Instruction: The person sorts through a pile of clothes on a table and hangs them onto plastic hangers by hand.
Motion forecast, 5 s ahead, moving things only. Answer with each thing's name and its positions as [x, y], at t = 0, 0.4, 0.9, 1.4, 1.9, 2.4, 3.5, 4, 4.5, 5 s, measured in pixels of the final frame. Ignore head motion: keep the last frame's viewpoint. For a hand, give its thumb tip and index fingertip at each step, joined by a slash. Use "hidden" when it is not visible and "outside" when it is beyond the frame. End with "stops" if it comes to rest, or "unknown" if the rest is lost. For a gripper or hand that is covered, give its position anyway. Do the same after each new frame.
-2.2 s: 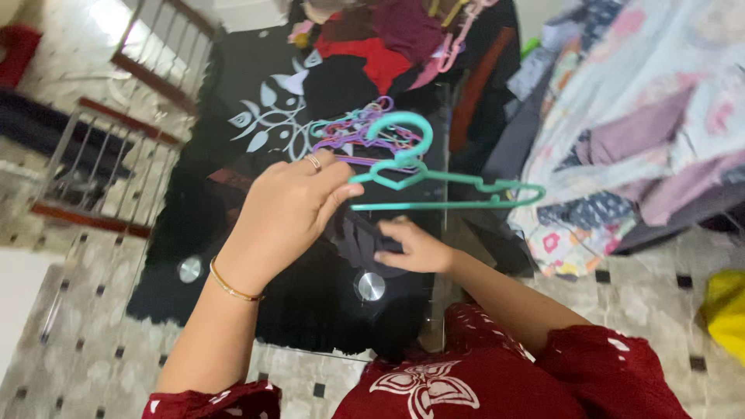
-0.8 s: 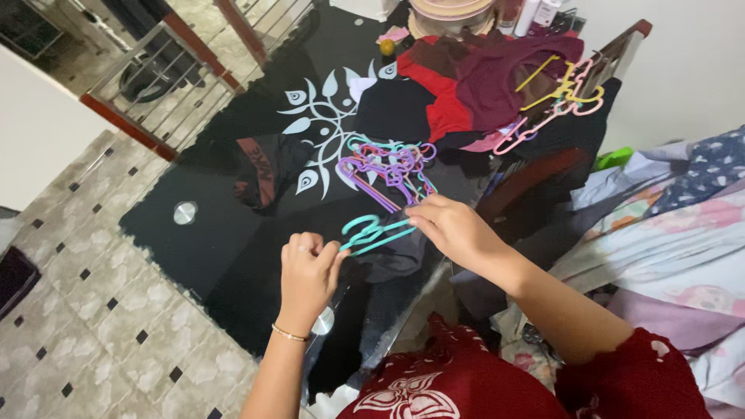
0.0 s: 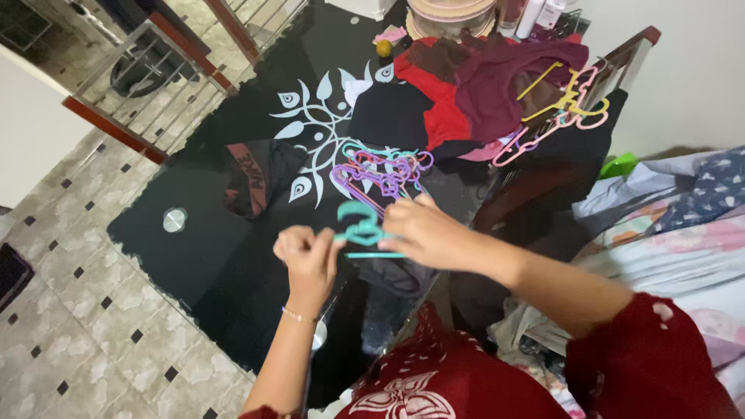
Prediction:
teal plastic hanger: [368, 241] [379, 190] [401, 175] [417, 70] [552, 90] hidden hidden hidden hidden hidden
dark gray underwear: [390, 268] [381, 219] [395, 215] [394, 118] [490, 92] [487, 85] stops
light blue child's shirt: hidden hidden hidden hidden hidden hidden [119, 237] [119, 237] [186, 231] outside
left hand: [342, 239]/[329, 230] [343, 199]/[328, 197] [347, 218]/[339, 223] [349, 219]/[332, 194] [275, 318]/[250, 307] [224, 368]/[212, 346] [126, 304]/[126, 288] [168, 293]/[172, 284] [157, 297]/[159, 286] [166, 285]/[155, 264]
right hand: [386, 248]/[391, 239] [395, 202]/[411, 200] [423, 177]/[431, 186] [431, 76]/[429, 92] [541, 99]/[545, 106] [373, 206]/[376, 200] [156, 272]/[157, 267] [241, 277]/[249, 273] [267, 287]/[275, 285] [157, 268]/[156, 263]

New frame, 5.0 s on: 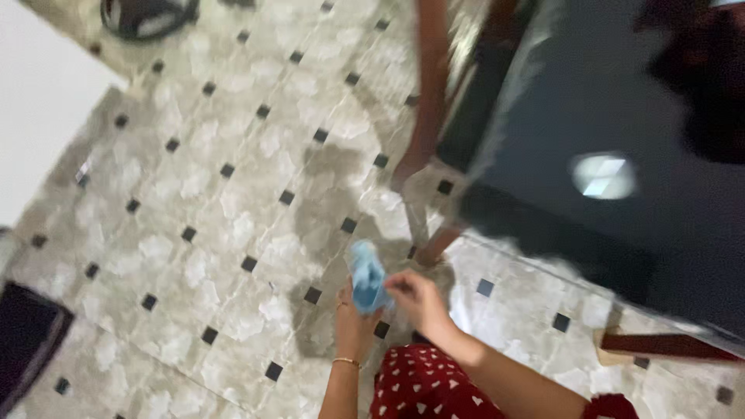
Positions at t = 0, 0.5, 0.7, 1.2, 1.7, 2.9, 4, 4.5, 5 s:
light blue child's shirt: [368, 279] hidden hidden outside outside hidden hidden hidden hidden
left hand: [378, 311]/[351, 282] [392, 336]/[392, 317] [522, 330]/[519, 313] [741, 247]/outside [679, 313]/[672, 300] outside outside outside outside
right hand: [393, 294]/[389, 287] outside outside outside outside outside outside outside outside

